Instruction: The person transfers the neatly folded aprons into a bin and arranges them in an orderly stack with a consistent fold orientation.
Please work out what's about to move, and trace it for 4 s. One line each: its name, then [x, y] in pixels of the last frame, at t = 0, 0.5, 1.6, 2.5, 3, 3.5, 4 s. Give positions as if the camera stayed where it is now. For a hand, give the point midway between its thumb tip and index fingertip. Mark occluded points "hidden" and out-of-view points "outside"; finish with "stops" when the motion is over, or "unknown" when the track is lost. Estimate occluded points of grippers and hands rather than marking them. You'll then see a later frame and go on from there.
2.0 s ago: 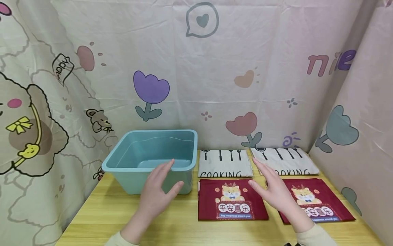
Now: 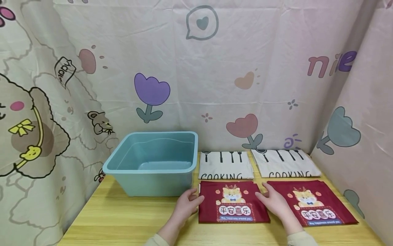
folded red apron with cartoon print: [233, 202] [233, 201] [234, 202] [241, 191] [247, 184] [251, 177] [240, 170]
left hand: [196, 194] [195, 194] [198, 198] [202, 186] [207, 177] [208, 170] [197, 161]
right hand: [258, 190] [256, 194] [258, 194] [268, 180] [275, 172] [279, 166] [270, 159]

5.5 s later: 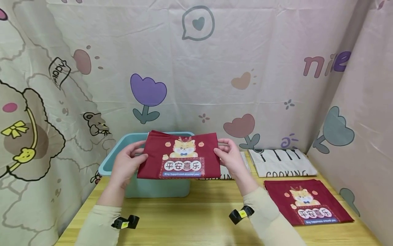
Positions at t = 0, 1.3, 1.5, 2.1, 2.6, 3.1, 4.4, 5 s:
folded red apron with cartoon print: [182, 156] [155, 148] [155, 147] [154, 151] [163, 168] stops
left hand: [140, 148] [117, 141] [117, 141] [117, 145] [122, 147] [123, 148] [147, 164] [168, 173]
right hand: [213, 146] [183, 137] [182, 138] [181, 140] [181, 138] [186, 145] [228, 164] [245, 171]

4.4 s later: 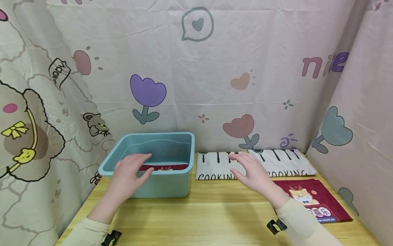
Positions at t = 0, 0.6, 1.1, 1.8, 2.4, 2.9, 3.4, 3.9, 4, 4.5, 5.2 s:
folded red apron with cartoon print: [309, 201] [309, 201] [309, 201] [309, 201] [306, 202] [292, 203] [273, 203] [256, 203] [254, 203] [250, 204] [250, 204]
left hand: [147, 164] [167, 172] [182, 174] [201, 185] [213, 189] [216, 192] [214, 193] [208, 192] stops
right hand: [227, 164] [244, 171] [263, 180] [280, 194] [281, 203] [267, 205] [249, 205] [233, 205] [230, 206] [234, 201] [272, 191]

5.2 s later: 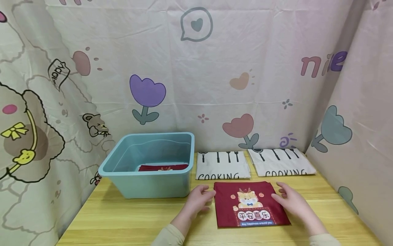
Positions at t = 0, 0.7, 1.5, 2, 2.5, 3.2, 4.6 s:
folded red apron with cartoon print: [250, 204] [250, 204] [251, 203] [251, 204] [251, 204] [248, 196] [244, 168]
left hand: [209, 191] [212, 194] [213, 194] [213, 195] [214, 196] [211, 186] [201, 157]
right hand: [272, 190] [276, 194] [275, 198] [276, 197] [275, 197] [275, 190] [274, 161]

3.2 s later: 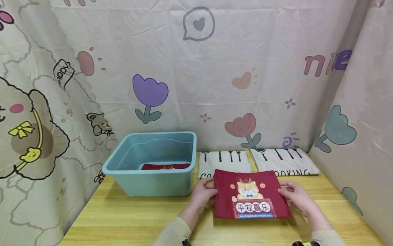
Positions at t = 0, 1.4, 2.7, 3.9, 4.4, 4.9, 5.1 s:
folded red apron with cartoon print: [250, 195] [245, 168] [199, 153] [171, 147] [165, 147] [161, 148] [159, 148]
left hand: [212, 186] [203, 156] [156, 143] [132, 138] [127, 139] [123, 140] [123, 139]
right hand: [277, 190] [276, 161] [231, 144] [201, 139] [193, 140] [188, 141] [186, 142]

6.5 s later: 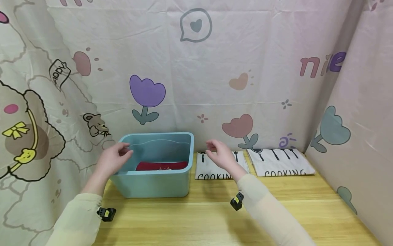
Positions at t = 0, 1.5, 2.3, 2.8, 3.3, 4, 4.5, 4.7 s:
folded white COOKING apron: [220, 167] [220, 167] [222, 166] [222, 169] [223, 174] [227, 181] [229, 185] [231, 187]
left hand: [125, 149] [143, 162] [152, 167] [160, 167] [170, 168] [186, 171] [197, 174] [200, 177]
right hand: [203, 148] [220, 172] [222, 178] [223, 182] [226, 188] [230, 197] [233, 203] [234, 204]

